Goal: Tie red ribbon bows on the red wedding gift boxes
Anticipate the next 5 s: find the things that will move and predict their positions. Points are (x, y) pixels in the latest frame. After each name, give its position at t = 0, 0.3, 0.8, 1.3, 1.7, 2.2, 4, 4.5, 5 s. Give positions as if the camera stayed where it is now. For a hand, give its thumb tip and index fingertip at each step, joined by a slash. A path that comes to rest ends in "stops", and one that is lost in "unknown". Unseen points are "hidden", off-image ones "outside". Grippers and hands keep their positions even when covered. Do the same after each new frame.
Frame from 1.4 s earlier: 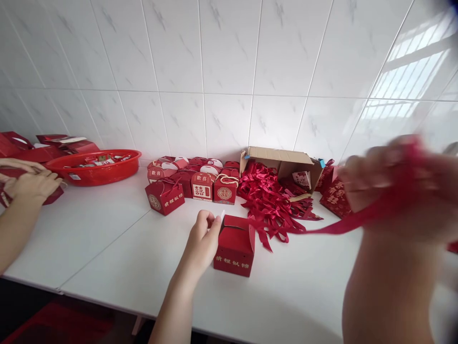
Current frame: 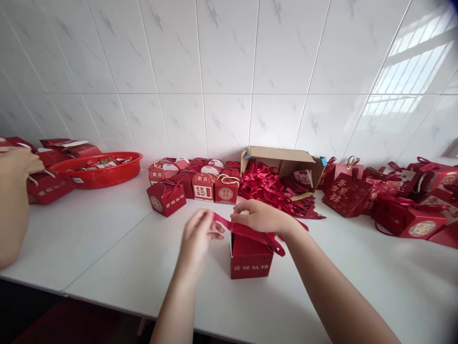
red satin ribbon: (240, 229) (236, 228) (251, 228) (251, 225) stops
left hand: (212, 211)/(209, 221) (166, 208)/(153, 207) (239, 231)/(230, 246) (218, 220)/(212, 233) (224, 216)/(219, 223) (226, 221)/(216, 230) (222, 221)/(222, 218) (219, 221)/(216, 219) (205, 219)/(210, 217)
right hand: (232, 216)/(234, 224) (267, 206)/(262, 208) (270, 234)/(273, 241) (296, 226)/(294, 230) (292, 221)/(296, 234) (285, 220)/(306, 231) (285, 222)/(289, 220) (290, 217)/(287, 214) (293, 218)/(294, 216)

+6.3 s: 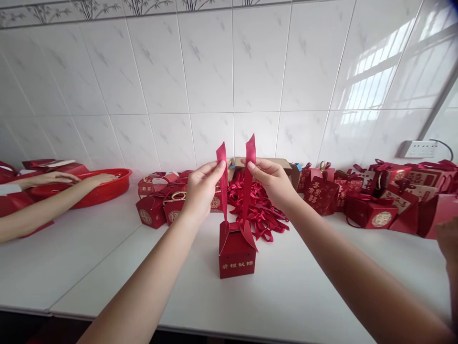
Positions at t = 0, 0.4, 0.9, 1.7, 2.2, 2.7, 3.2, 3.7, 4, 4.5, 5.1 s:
red gift box with gold lettering: (237, 252) (237, 252) (237, 252) (237, 252) (237, 252) (239, 254) (241, 270) (245, 272) stops
red satin ribbon: (236, 212) (236, 213) (234, 192) (239, 196) (235, 237) (238, 236) (242, 249) (244, 251) (245, 248) (249, 234) (240, 243)
left hand: (227, 162)/(229, 159) (227, 158)/(228, 157) (245, 177)/(228, 160) (218, 187)/(212, 165) (199, 239)/(199, 235) (231, 236)/(220, 227) (235, 247)/(228, 254) (226, 248)/(222, 259) (226, 243)/(218, 245) (239, 232)/(233, 219) (232, 242)/(222, 241)
right hand: (249, 164)/(241, 163) (249, 169)/(244, 167) (241, 179)/(232, 179) (272, 188)/(263, 190) (280, 233)/(279, 221) (245, 235)/(248, 224) (254, 246)/(269, 264) (266, 246)/(275, 260) (273, 241)/(278, 257) (259, 239)/(255, 234) (244, 238)/(243, 250)

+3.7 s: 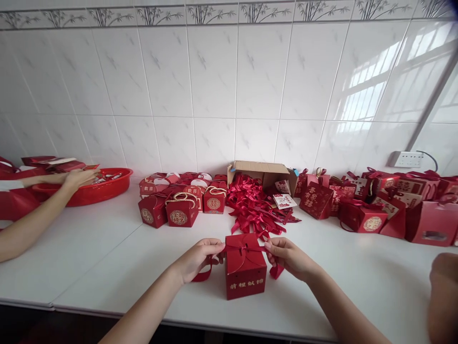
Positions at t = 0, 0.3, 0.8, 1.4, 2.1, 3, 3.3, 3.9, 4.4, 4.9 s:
red gift box with gold lettering: (245, 268) (246, 267) (246, 268) (246, 267) (246, 272) (245, 272) (245, 272) (241, 271) (235, 273) (239, 283)
red satin ribbon: (244, 248) (245, 245) (250, 232) (241, 240) (234, 244) (240, 242) (240, 243) (238, 242) (242, 247) (242, 252)
left hand: (228, 245)/(223, 255) (228, 240)/(220, 242) (240, 230)/(235, 218) (233, 239)/(223, 239) (246, 227)/(246, 245) (239, 245)/(238, 247) (233, 245)/(237, 249) (234, 239)/(234, 235) (234, 243)/(238, 244) (233, 249)/(239, 253)
right hand: (265, 243)/(273, 257) (272, 238)/(276, 253) (259, 236)/(255, 232) (245, 235)/(243, 247) (241, 246)/(239, 255) (244, 241)/(241, 243) (246, 245)/(238, 245) (240, 241)/(236, 251) (243, 241)/(239, 254) (255, 257)/(251, 241)

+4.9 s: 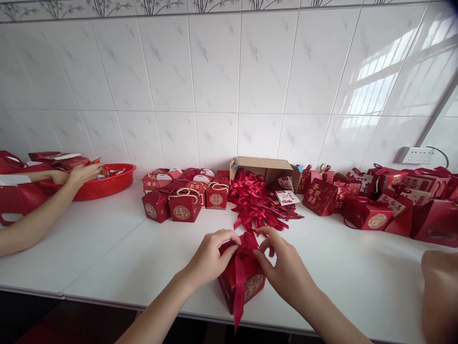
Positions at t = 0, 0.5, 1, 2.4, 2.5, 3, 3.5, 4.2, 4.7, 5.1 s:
red gift box with gold lettering: (242, 278) (242, 277) (240, 274) (240, 275) (241, 276) (242, 275) (243, 277) (249, 279) (250, 281) (251, 283)
red satin ribbon: (245, 248) (242, 248) (237, 249) (240, 250) (243, 247) (246, 244) (249, 243) (252, 249) stops
left hand: (236, 244)/(241, 249) (233, 244)/(239, 250) (226, 241)/(233, 245) (241, 243)/(239, 244) (244, 243)/(239, 245) (248, 241)/(238, 245) (248, 237)/(236, 244) (252, 250)/(243, 245) (253, 251)/(238, 251) (254, 252)/(237, 254)
right hand: (257, 253)/(254, 238) (248, 240)/(241, 234) unknown

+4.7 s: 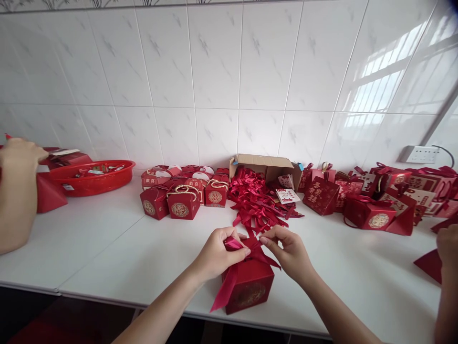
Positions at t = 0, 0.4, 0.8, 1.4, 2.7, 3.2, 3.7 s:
red gift box with gold lettering: (248, 280) (248, 281) (252, 281) (330, 215) stops
red satin ribbon: (253, 247) (252, 249) (341, 205) stops
white card with red print: (288, 196) (288, 196) (288, 196) (288, 196) (283, 195) (297, 183) (298, 185)
left hand: (250, 250)/(236, 250) (252, 252)/(234, 253) (215, 236)/(213, 233) (178, 217)/(179, 208) (184, 217)/(184, 222) (199, 216)/(195, 221) (205, 215)/(202, 220)
right hand: (261, 237)/(262, 245) (262, 236)/(261, 242) (264, 301)/(254, 242) (283, 207)/(286, 195) (292, 199)/(295, 203) (307, 184)/(308, 185) (308, 186)/(313, 185)

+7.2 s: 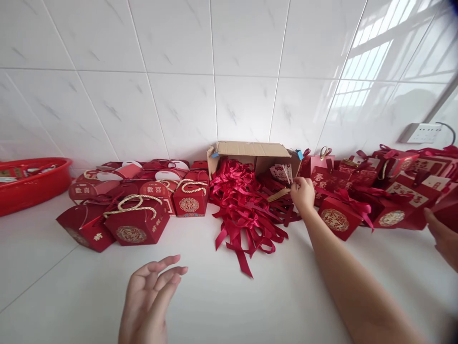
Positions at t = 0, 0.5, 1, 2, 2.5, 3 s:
white card with red print: (286, 174) (282, 174) (283, 173) (284, 172) (288, 172) (304, 197)
red satin ribbon: hidden hidden (266, 199) (294, 247) stops

